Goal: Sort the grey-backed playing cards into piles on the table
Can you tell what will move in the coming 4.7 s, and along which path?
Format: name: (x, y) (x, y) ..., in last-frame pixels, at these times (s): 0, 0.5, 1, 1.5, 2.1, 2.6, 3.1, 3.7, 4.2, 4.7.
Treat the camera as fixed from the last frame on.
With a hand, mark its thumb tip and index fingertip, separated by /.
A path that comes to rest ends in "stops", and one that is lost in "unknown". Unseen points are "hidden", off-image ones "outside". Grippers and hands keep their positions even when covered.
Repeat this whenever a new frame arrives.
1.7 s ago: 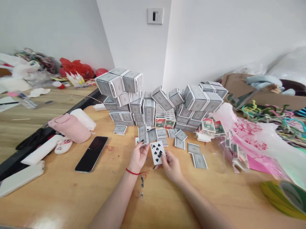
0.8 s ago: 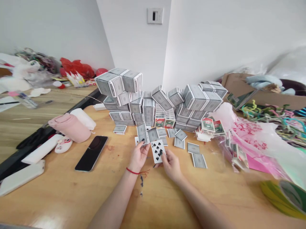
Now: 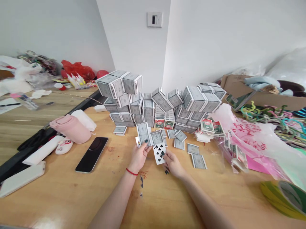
interlocked grey-backed cards: (150, 136) (149, 137) (150, 137) (153, 141) (148, 143) (148, 143) (151, 145) (148, 144) (151, 145) (150, 145)
nine of spades card: (160, 153) (160, 154) (161, 154) (165, 158) (159, 161) (158, 161) (161, 161) (158, 158) stops
left hand: (147, 143)/(146, 138) (147, 143)/(146, 138) (148, 144)/(146, 139) (148, 147)/(151, 140) (141, 147)/(148, 138) (144, 149)/(151, 139) (148, 153)/(157, 150) (144, 150)/(149, 137) (146, 151)/(152, 139) unknown
right hand: (162, 153)/(162, 157) (163, 154)/(162, 156) (164, 152)/(162, 154) (164, 155)/(162, 151) (158, 157)/(158, 157) (157, 158)/(158, 157) (159, 156)/(159, 156) (156, 159)/(157, 161) stops

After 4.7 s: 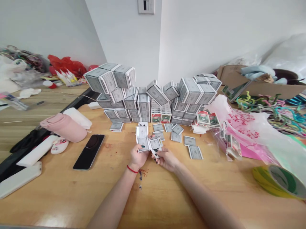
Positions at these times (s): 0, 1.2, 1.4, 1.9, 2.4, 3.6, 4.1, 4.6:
interlocked grey-backed cards: (147, 140) (148, 140) (148, 140) (149, 140) (150, 139) (151, 139) (153, 142) (160, 134)
right hand: (155, 152)/(154, 153) (154, 153)/(156, 155) (154, 153)/(156, 154) (157, 151)/(158, 151) (159, 149)/(158, 149) (158, 149)/(157, 150) (157, 153)/(158, 156) (163, 146)/(166, 150)

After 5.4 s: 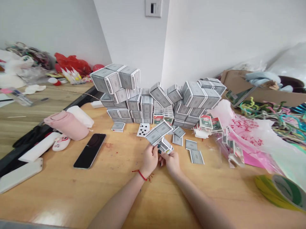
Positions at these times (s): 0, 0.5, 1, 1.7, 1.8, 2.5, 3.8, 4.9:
interlocked grey-backed cards: (161, 136) (162, 135) (169, 130) (168, 130) (171, 128) (163, 132) (156, 140) (156, 140)
eight of spades card: (143, 130) (143, 130) (143, 130) (144, 130) (145, 131) (157, 145) (161, 161) (160, 159)
left hand: (158, 147)/(159, 149) (158, 147)/(160, 150) (151, 142)/(152, 137) (140, 137)/(141, 131) (141, 139)/(143, 134) (151, 140)/(153, 141) (150, 141)/(149, 138) (149, 140)/(148, 139)
right hand: (160, 152)/(161, 159) (161, 151)/(162, 158) (168, 145)/(167, 146) (169, 144)/(169, 144) (169, 144)/(169, 143) (166, 146)/(165, 147) (163, 147)/(161, 152) (166, 147)/(164, 150)

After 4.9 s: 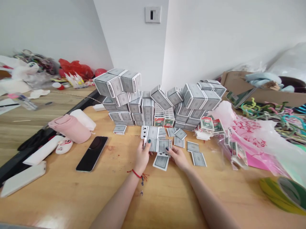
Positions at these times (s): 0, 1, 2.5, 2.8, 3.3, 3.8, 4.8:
interlocked grey-backed cards: (157, 142) (157, 146) (156, 145) (156, 145) (161, 150) (161, 152) (163, 152)
eight of spades card: (162, 161) (170, 139) (167, 142) (165, 141) (168, 149) (170, 151) (170, 148)
left hand: (150, 142)/(150, 142) (149, 143)/(149, 138) (148, 142)/(149, 139) (148, 142)/(149, 137) (152, 145)/(154, 138) (153, 146)/(155, 139) (155, 147)/(156, 140)
right hand: (168, 149)/(165, 153) (177, 143)/(176, 141) (175, 147)/(172, 146) (172, 151)/(168, 144) (171, 146)/(171, 145) stops

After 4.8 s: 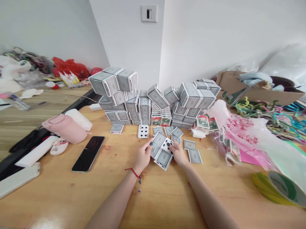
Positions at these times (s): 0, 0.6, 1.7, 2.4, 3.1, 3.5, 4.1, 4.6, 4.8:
interlocked grey-backed cards: (160, 151) (162, 152) (163, 159) (163, 159) (162, 161) (162, 161) (161, 161) (162, 160) (162, 163)
left hand: (152, 146)/(153, 139) (151, 144)/(156, 142) (155, 149)/(155, 151) (153, 148)/(154, 150) (154, 149)/(154, 152) (154, 150)/(154, 153) (154, 149)/(155, 151) (157, 149)/(155, 149) (160, 151)/(158, 150)
right hand: (168, 144)/(167, 144) (169, 145)/(169, 144) (168, 148)/(169, 152) (168, 146)/(171, 150) (166, 149)/(170, 154) (165, 150)/(170, 155) (164, 150)/(169, 154) (169, 149)/(170, 155) (165, 151)/(165, 152)

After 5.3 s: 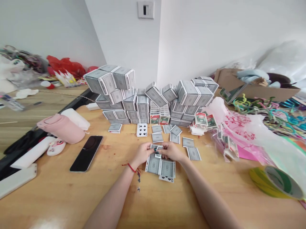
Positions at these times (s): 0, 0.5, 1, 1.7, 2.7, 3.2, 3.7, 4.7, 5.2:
interlocked grey-backed cards: (160, 163) (161, 163) (162, 164) (160, 156) (165, 154) (165, 153) (166, 156) stops
seven of spades card: (142, 130) (142, 130) (142, 130) (142, 130) (149, 136) (148, 139) stops
right hand: (157, 152)/(159, 153) (159, 149)/(159, 150) (161, 146)/(165, 153) (165, 141)/(165, 146) (167, 140)/(166, 143) (165, 139)/(167, 144) (165, 140)/(166, 144) stops

